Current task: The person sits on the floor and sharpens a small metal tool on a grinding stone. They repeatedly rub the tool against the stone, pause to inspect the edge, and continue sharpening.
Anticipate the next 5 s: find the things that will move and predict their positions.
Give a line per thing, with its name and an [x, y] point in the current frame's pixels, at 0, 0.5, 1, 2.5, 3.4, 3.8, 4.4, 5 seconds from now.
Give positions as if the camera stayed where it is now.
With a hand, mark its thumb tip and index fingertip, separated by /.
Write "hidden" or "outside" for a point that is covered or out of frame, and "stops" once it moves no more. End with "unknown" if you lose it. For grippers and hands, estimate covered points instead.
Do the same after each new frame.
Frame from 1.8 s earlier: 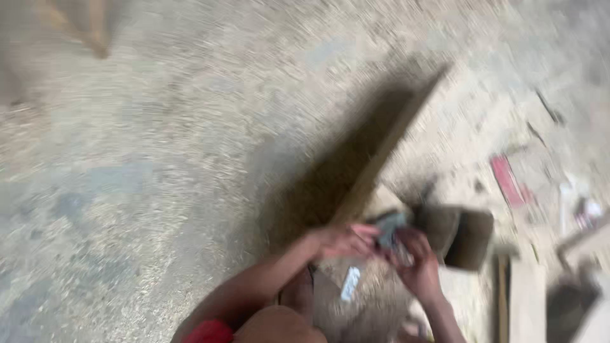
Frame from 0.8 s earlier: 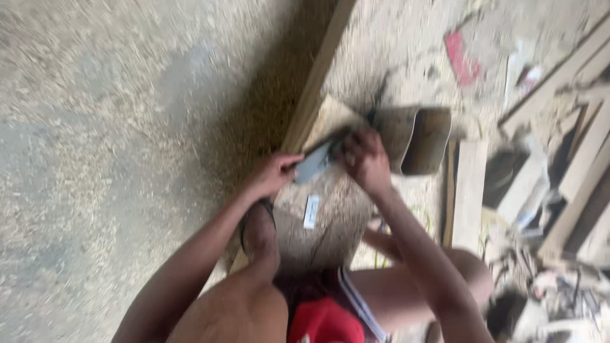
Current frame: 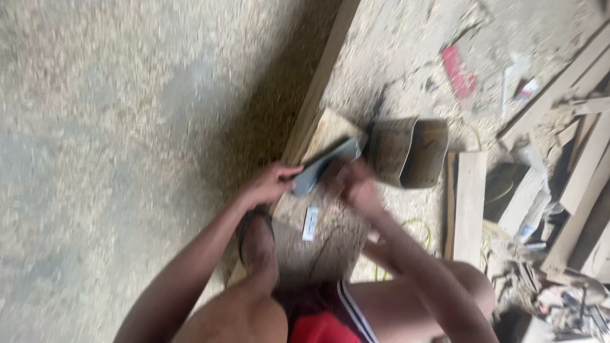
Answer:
small slotted metal planer blade: [323, 180] [310, 191] hidden hidden hidden hidden [323, 172] [332, 158]
left hand: [295, 185]/[302, 170] [296, 186]/[304, 168] [297, 185]/[304, 168] [307, 180]/[316, 160] [312, 173]/[321, 154] [312, 172]/[319, 154] stops
right hand: [326, 188]/[324, 175] [322, 187]/[318, 174] [331, 174]/[331, 161] [329, 184]/[328, 176] [339, 163]/[340, 157] [340, 166]/[342, 162] [336, 169]/[335, 164] [329, 177]/[331, 167]

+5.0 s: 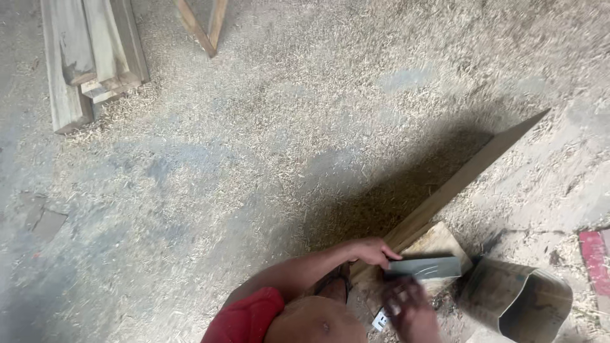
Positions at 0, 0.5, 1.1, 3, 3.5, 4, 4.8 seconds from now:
small slotted metal planer blade: [419, 275] [431, 269] hidden hidden hidden hidden [378, 266]
left hand: [391, 272]/[405, 261] [390, 270]/[403, 260] [391, 273]/[405, 261] [407, 257]/[419, 248] unknown
right hand: [409, 291]/[415, 282] [430, 270]/[445, 262] [417, 274]/[435, 261] unknown

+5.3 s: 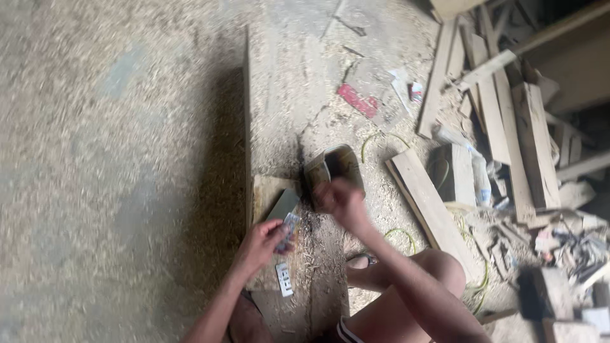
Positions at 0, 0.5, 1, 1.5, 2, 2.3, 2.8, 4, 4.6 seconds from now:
small slotted metal planer blade: [286, 233] [294, 220] [305, 223] [298, 214] [277, 244] hidden hidden [275, 244] [276, 244]
left hand: [287, 231]/[294, 227] [290, 224]/[296, 210] [302, 236]/[310, 216] [260, 216]/[259, 202] [267, 240]/[267, 230] [263, 245]/[265, 230] [265, 234]/[267, 217] [268, 246]/[270, 231] [273, 239]/[273, 227]
right hand: [322, 191]/[317, 192] [344, 161]/[339, 171] [312, 244]/[307, 216] [296, 230]/[294, 215] [288, 233]/[286, 222] [283, 243]/[280, 235] [283, 239]/[281, 231] [284, 233]/[283, 224] [295, 247]/[287, 232]

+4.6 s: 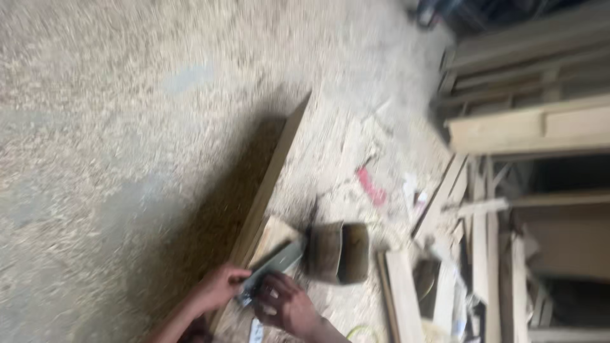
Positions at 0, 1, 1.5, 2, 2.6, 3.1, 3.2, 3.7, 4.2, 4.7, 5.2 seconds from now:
small slotted metal planer blade: [251, 294] [289, 252] [280, 255] [269, 259] [285, 237] [313, 262] [317, 264] [326, 288] [323, 302] stops
left hand: [247, 287]/[252, 274] [239, 285]/[247, 271] [228, 285]/[236, 270] [238, 243]/[237, 223] [265, 244]/[272, 220] [292, 273]/[304, 247] [297, 277]/[310, 251] [309, 302]/[323, 286] [321, 308]/[341, 288] [329, 313]/[348, 288] [326, 308]/[345, 285]
right hand: [267, 305]/[267, 286] [275, 274]/[279, 266] [264, 277]/[263, 266] [273, 261]/[265, 254] [308, 234]/[293, 232] [330, 257]/[308, 252] [335, 262]/[316, 257] [350, 281]/[329, 282] [349, 293]/[315, 272] [346, 298]/[319, 277] [343, 293]/[311, 274]

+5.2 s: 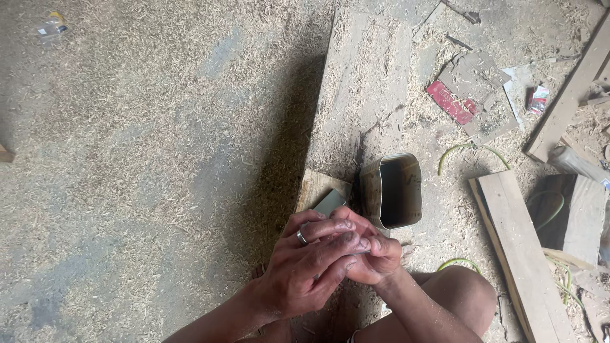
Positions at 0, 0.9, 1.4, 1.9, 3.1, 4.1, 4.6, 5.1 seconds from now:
small slotted metal planer blade: [356, 252] [345, 248] [340, 252] [345, 255] [378, 233] [504, 164] [491, 172] [459, 181]
left hand: [352, 260]/[355, 239] [287, 236]/[286, 185] [286, 232]/[295, 178] [263, 217]/[280, 226] [308, 218]/[323, 209] [358, 144]/[350, 153] [318, 258]/[315, 248] [321, 196]/[335, 169]
right hand: [376, 243]/[340, 225] [382, 239]/[342, 219] [375, 240]/[338, 224] [381, 243]/[342, 225] [420, 231]/[380, 205] [531, 188]/[514, 176] [507, 180]/[499, 181] [480, 196]/[454, 193]

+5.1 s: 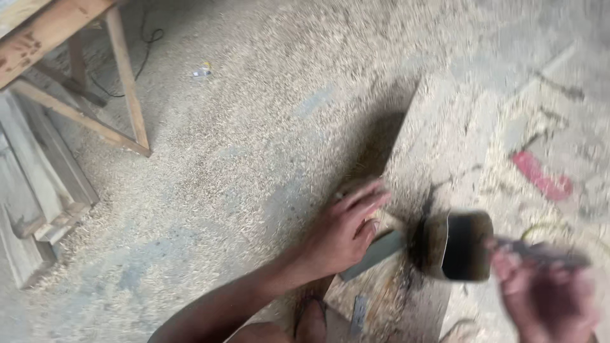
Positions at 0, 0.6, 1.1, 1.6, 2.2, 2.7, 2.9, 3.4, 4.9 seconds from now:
small slotted metal planer blade: [539, 252] [414, 285] [411, 280] [399, 279] [387, 284] [398, 277] [399, 284] [399, 266] [379, 286]
left hand: [383, 227]/[402, 205] [387, 298]/[394, 282] [381, 293]/[384, 277] [391, 293]/[392, 266] [400, 296]/[406, 269] [371, 285]/[380, 259] [369, 283]/[376, 258] [352, 260]/[351, 250] [355, 278]/[358, 266]
right hand: [564, 275]/[531, 265] [456, 282]/[424, 272] [451, 274]/[419, 267] [441, 270]/[407, 265] [428, 277]/[400, 271] [436, 273]/[408, 267] [438, 277]/[407, 272] [393, 270]/[396, 259] [370, 296]/[363, 287]

